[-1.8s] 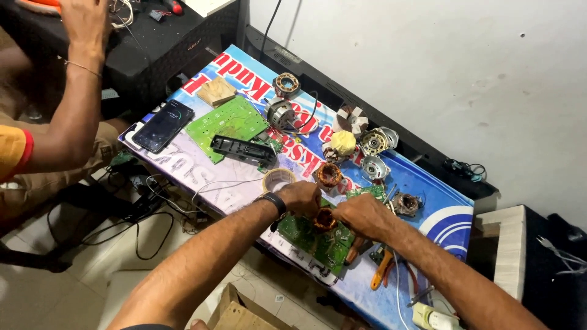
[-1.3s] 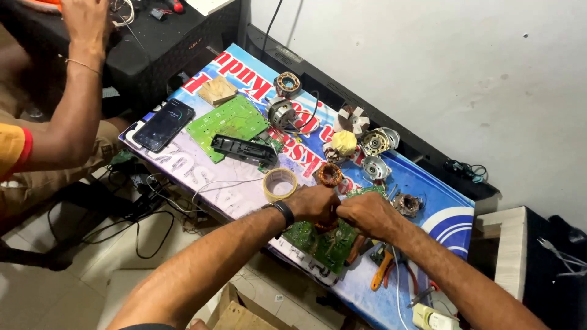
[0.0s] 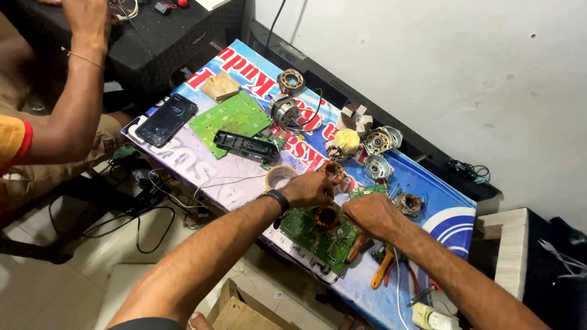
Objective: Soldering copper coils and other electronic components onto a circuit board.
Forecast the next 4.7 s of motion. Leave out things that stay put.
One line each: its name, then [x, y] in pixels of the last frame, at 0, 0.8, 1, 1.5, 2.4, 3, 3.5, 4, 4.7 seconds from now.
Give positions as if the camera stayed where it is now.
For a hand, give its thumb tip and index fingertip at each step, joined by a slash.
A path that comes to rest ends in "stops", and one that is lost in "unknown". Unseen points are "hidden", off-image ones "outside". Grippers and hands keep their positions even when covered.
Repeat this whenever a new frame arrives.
left hand: [332, 201]/[333, 200] [324, 200]/[320, 207] [333, 197]/[326, 208] [332, 202]/[327, 207] [273, 236]/[272, 226] [265, 307]/[264, 292] [274, 327]/[269, 321] [278, 321]/[276, 314] [253, 306]/[250, 314]
right hand: [351, 214]/[356, 219] [355, 212]/[357, 214] [356, 204]/[357, 208] [348, 201]/[351, 205] [339, 216]/[341, 222] [347, 209]/[351, 216] [340, 210]/[346, 213] [333, 202]/[342, 202] [352, 205]/[353, 209]

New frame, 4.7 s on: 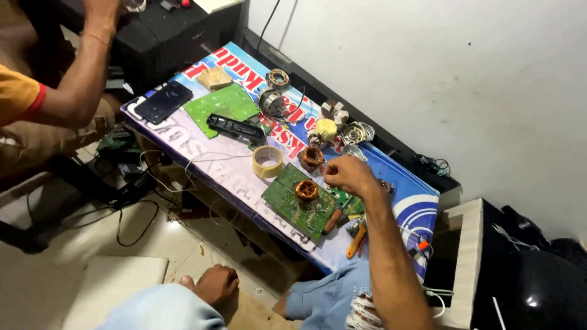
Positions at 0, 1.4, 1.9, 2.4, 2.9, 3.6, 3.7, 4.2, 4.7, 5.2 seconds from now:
left hand: [235, 280]/[232, 290] [229, 292]/[234, 290] [238, 296]/[235, 297] [231, 288]/[231, 291] [231, 289]/[231, 291] [233, 294]/[232, 295] [233, 294]/[232, 295] [217, 260]/[218, 260] [260, 193]/[257, 195] [300, 188]/[301, 187]
right hand: [325, 177]/[327, 180] [319, 179]/[319, 183] [322, 182]/[322, 185] [319, 183]/[320, 186] [319, 187]/[320, 190] [316, 186]/[316, 185] stops

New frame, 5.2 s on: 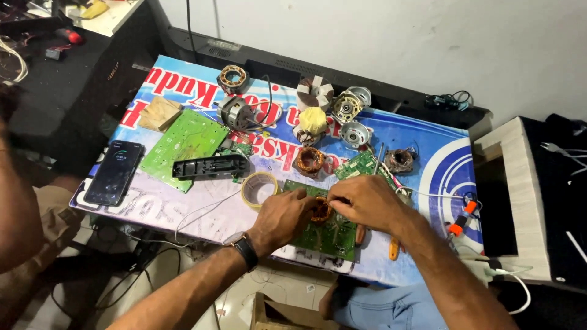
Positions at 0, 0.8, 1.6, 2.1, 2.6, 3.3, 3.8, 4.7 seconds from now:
left hand: [310, 212]/[311, 208] [318, 216]/[313, 208] [310, 209]/[304, 211] [313, 209]/[309, 207] [310, 212]/[308, 206] [324, 207]/[319, 206] [329, 209]/[326, 209] [310, 208]/[309, 211]

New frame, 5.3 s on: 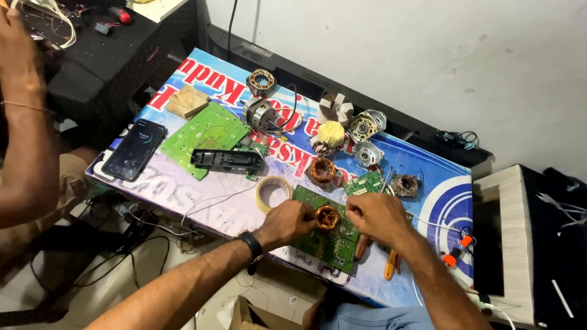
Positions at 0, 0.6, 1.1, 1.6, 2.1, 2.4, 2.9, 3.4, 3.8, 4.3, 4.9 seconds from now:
left hand: [321, 223]/[318, 225] [322, 230]/[319, 233] [325, 225]/[322, 234] [320, 213]/[318, 217] [317, 234]/[314, 234] [300, 242]/[302, 243] [268, 307]/[259, 312] [269, 299]/[257, 301] [299, 251]/[303, 241] [305, 238]/[306, 236] [290, 220]/[292, 223]
right hand: [348, 214]/[352, 217] [341, 215]/[341, 217] [356, 206]/[354, 208] [344, 210]/[341, 213] [331, 209]/[330, 212] [335, 207]/[342, 211] [346, 203]/[347, 209] [345, 205]/[346, 210] [351, 212]/[347, 214] [324, 226]/[321, 225] [331, 221]/[326, 222]

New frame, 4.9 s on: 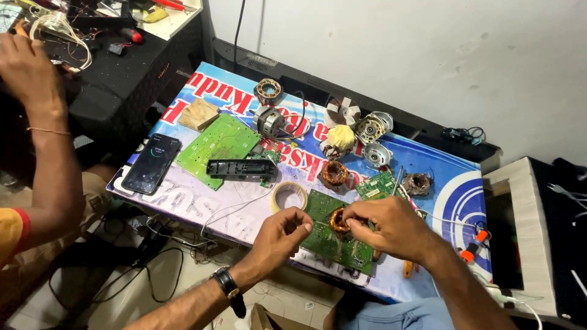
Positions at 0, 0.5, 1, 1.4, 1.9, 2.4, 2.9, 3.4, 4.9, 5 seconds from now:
left hand: [309, 224]/[310, 226] [312, 232]/[313, 218] [314, 228]/[320, 237] [321, 237]/[318, 256] [319, 240]/[304, 256] [317, 244]/[303, 259] [320, 247]/[308, 263] [303, 225]/[309, 234] [311, 251]/[311, 255] [314, 245]/[316, 240]
right hand: [349, 222]/[344, 223] [345, 222]/[341, 222] [337, 227]/[333, 228] [337, 229]/[334, 233] [322, 241]/[323, 232] [332, 240]/[337, 244] [337, 246]/[345, 248] [325, 256]/[324, 255] [351, 220]/[349, 220] [348, 224]/[345, 225]

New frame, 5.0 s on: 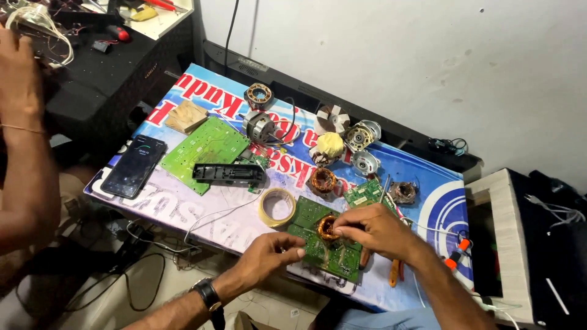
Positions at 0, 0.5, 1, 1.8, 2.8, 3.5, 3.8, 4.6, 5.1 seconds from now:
thin copper wire strand: [316, 234] [317, 237] [312, 235] [286, 205] [209, 277] outside outside outside hidden
left hand: [302, 253]/[304, 248] [309, 241]/[309, 245] [303, 234]/[298, 242] [282, 226]/[289, 221] [207, 250]/[220, 268] outside outside outside outside
right hand: [337, 232]/[333, 233] [326, 240]/[324, 244] [324, 237]/[324, 234] [286, 205]/[291, 212] [204, 292]/[207, 291] outside outside outside outside/[286, 305]

